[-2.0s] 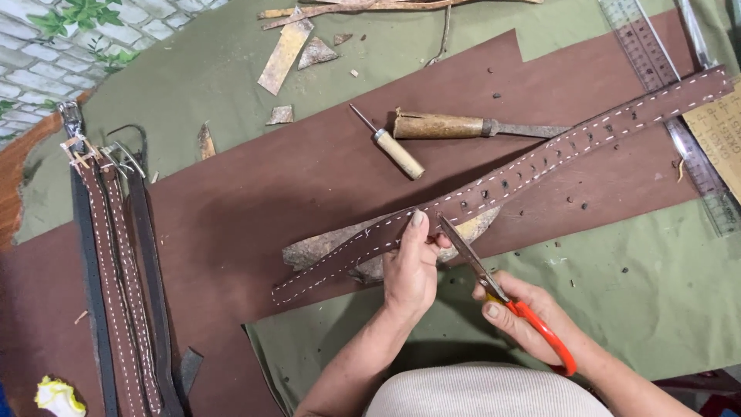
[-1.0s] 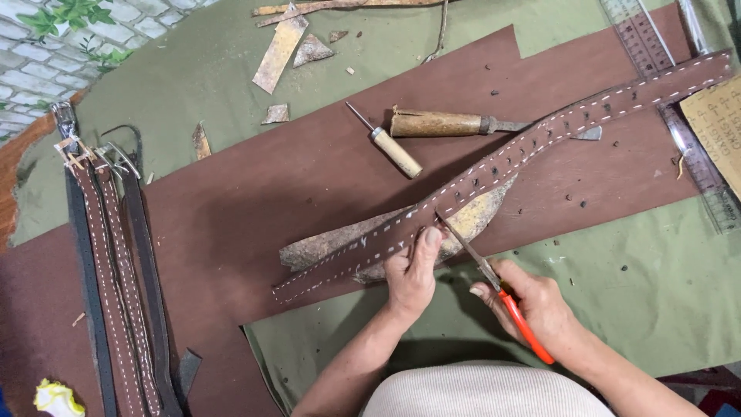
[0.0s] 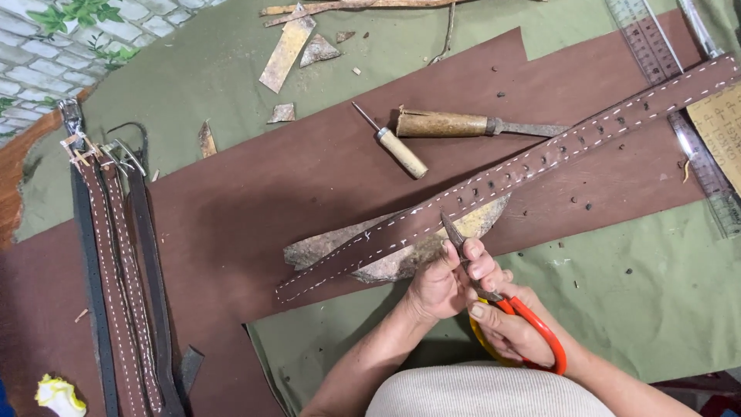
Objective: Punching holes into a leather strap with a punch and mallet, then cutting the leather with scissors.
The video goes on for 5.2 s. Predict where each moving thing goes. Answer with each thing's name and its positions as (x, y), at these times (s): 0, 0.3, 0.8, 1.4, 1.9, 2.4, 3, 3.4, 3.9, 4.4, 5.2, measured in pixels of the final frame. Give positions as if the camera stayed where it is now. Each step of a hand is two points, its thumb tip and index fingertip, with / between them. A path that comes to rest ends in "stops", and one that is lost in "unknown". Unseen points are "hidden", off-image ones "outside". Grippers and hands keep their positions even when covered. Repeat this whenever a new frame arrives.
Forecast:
brown leather strap with white stitching and holes: (506, 175) (509, 175) (508, 169) (507, 168) (506, 163) (487, 160) (506, 173) (506, 168) (505, 176) (485, 175) (485, 173)
scissors with red and yellow handles: (492, 295) (502, 290) (508, 289) (505, 286) (508, 285) (497, 290) (514, 286) (526, 294) (523, 294) (515, 300) (517, 302)
left hand: (450, 248)/(468, 259) (455, 240)/(473, 235) (429, 219)/(433, 243) (436, 222)/(443, 226) (432, 223)/(438, 227) (437, 222)/(474, 219) (449, 201)/(449, 176) (460, 200)/(466, 200) (463, 213)/(465, 204) (454, 219)/(457, 222) (449, 215)/(456, 234)
right hand: (471, 307)/(476, 317) (482, 303)/(490, 313) (514, 303)/(486, 310) (511, 298)/(485, 309) (509, 301)/(490, 310) (490, 301)/(475, 306) (506, 293)/(495, 305) (543, 295)/(503, 312) (533, 300)/(501, 313) (508, 310)/(492, 313) (514, 314)/(494, 322)

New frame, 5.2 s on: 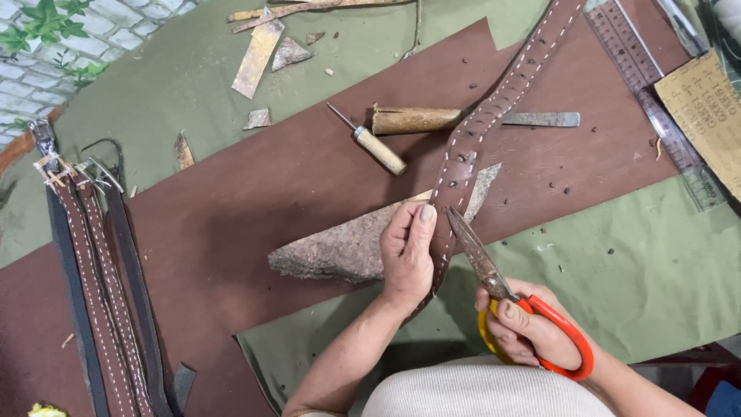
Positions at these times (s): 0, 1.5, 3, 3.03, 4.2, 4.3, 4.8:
brown leather strap with white stitching and holes: (460, 164) (458, 176) (473, 187) (474, 186) (463, 189) (463, 189) (457, 180)
scissors with red and yellow handles: (500, 291) (489, 294) (512, 297) (511, 297) (502, 302) (501, 303) (485, 294)
left hand: (426, 209)/(436, 227) (460, 265)/(483, 269) (432, 235)/(437, 236) (432, 236)/(437, 237) (424, 232)/(432, 228) (424, 232)/(432, 228) (417, 225)/(425, 212)
right hand: (498, 303)/(480, 312) (481, 305)/(504, 343) (512, 315)/(497, 317) (513, 316)/(497, 316) (539, 337)/(487, 320) (544, 338)/(482, 322) (529, 347)/(465, 296)

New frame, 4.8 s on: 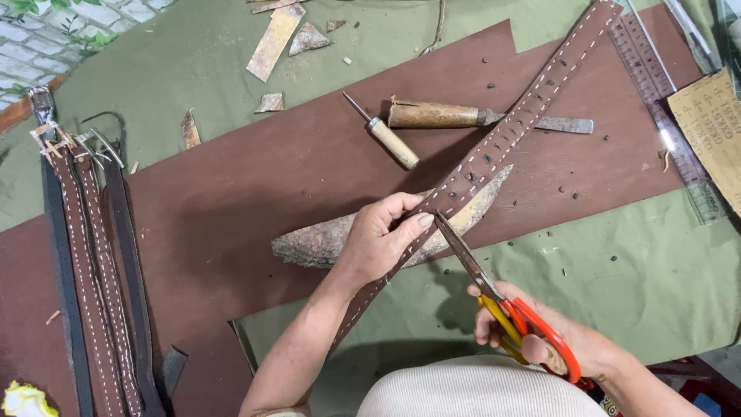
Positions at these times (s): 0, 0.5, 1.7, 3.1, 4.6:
brown leather strap with white stitching and holes: (470, 177) (461, 170) (461, 170) (464, 170) (456, 170)
scissors with red and yellow handles: (492, 291) (482, 268) (473, 277) (501, 275) (492, 285)
left hand: (430, 218)/(437, 206) (452, 286)/(453, 264) (497, 289)/(488, 268) (424, 207)/(431, 196) (430, 208)/(434, 212)
right hand: (536, 343)/(469, 293) (548, 286)/(485, 324) (483, 292)/(462, 329) (529, 295)/(476, 293) (492, 303)/(468, 288)

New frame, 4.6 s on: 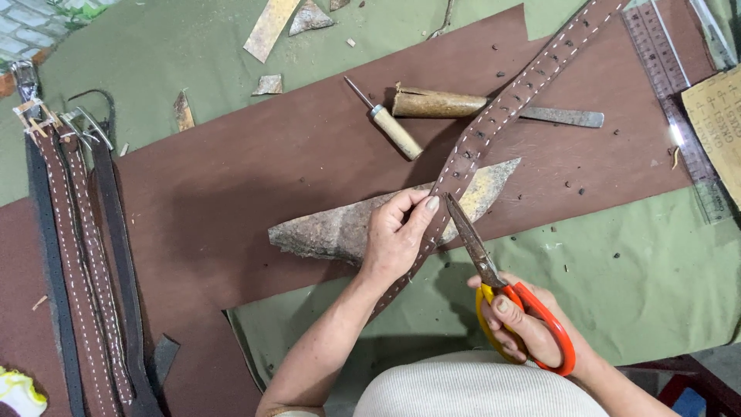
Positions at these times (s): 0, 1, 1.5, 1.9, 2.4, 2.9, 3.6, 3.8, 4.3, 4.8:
brown leather strap with white stitching and holes: (463, 162) (474, 168) (476, 170) (477, 172) (481, 178) (482, 189) (488, 192) (471, 171) stops
scissors with red and yellow handles: (494, 281) (501, 287) (523, 286) (519, 287) (528, 287) (527, 295) (518, 294) (503, 270) (501, 279) (491, 285)
left hand: (434, 201)/(438, 206) (433, 206)/(436, 196) (426, 207)/(432, 191) (430, 210)/(435, 195) (432, 213)/(439, 198) (429, 221)/(435, 217) (430, 222)/(437, 215) (407, 211)/(401, 239) (463, 253)/(504, 239) (458, 258)/(488, 266)
right hand: (493, 300)/(469, 284) (493, 307)/(475, 296) (530, 310)/(498, 299) (518, 311)/(489, 301) (526, 309)/(501, 299) (524, 323)/(502, 305) (506, 318)/(495, 308) (494, 293)/(483, 288) (494, 305)/(513, 332) (481, 311)/(471, 317)

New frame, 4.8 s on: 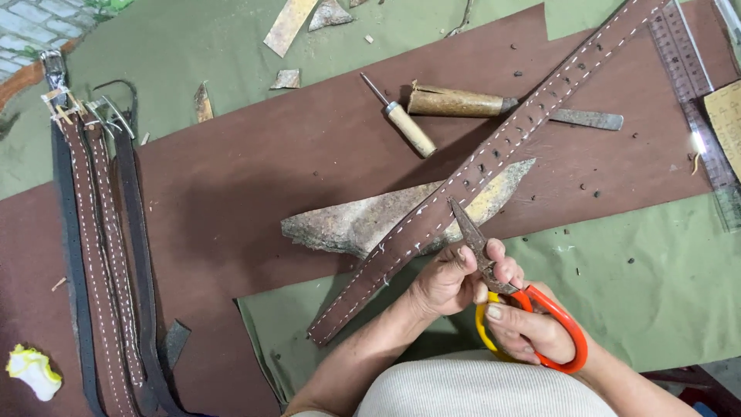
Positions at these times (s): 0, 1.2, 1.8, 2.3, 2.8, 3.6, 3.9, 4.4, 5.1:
brown leather strap with white stitching and holes: (480, 169) (499, 187) (501, 203) (492, 213) (484, 201) (490, 201) (491, 213) (495, 208) (509, 199)
scissors with red and yellow handles: (500, 283) (531, 288) (546, 286) (507, 268) (497, 275) (500, 284) (509, 293) (520, 286) (534, 254)
left hand: (468, 254)/(498, 264) (438, 217)/(436, 249) (443, 217)/(425, 246) (435, 222)/(433, 231) (452, 243)/(488, 227) (425, 228)/(431, 248) (422, 223)/(423, 231) (426, 212)/(438, 228) (435, 214)/(445, 231)
right hand: (489, 309)/(479, 314) (529, 312)/(505, 296) (551, 311)/(524, 307) (511, 282)/(491, 295) (510, 288)/(485, 300) (494, 303)/(480, 306) (513, 309)/(486, 322) (539, 304)/(498, 300) (512, 285)/(548, 234)

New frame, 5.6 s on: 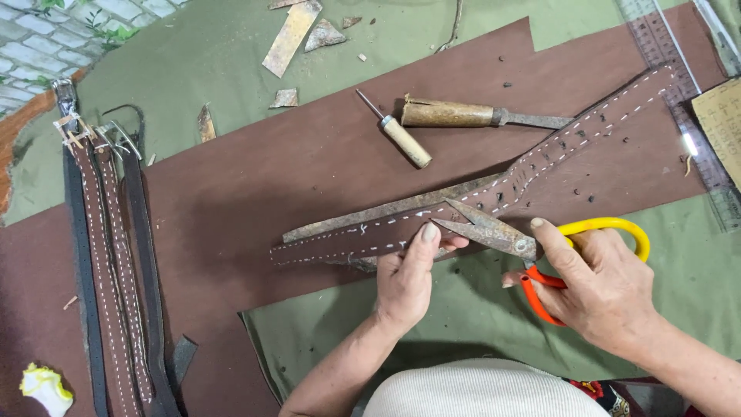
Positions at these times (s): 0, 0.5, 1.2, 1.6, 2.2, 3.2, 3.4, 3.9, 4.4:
brown leather strap with white stitching and holes: (493, 198) (490, 199) (489, 201) (500, 215) (503, 196) (495, 146) (493, 145) stops
scissors with red and yellow handles: (528, 248) (521, 248) (537, 263) (553, 195) (570, 173) (520, 279) stops
left hand: (431, 230)/(446, 245) (435, 241)/(450, 242) (431, 237)/(441, 242) (454, 242)/(478, 247) (464, 237)/(470, 227) (463, 190)/(472, 177) (461, 191)/(466, 175) (462, 190)/(464, 177) (464, 197)/(459, 184)
right hand: (508, 272)/(538, 222) (507, 266)/(527, 221) (526, 282)/(505, 258) (533, 211)/(523, 203) (519, 192)/(535, 180) (549, 290)/(487, 289) (548, 286)/(487, 286) (542, 284)/(489, 291) (515, 293)/(494, 286)

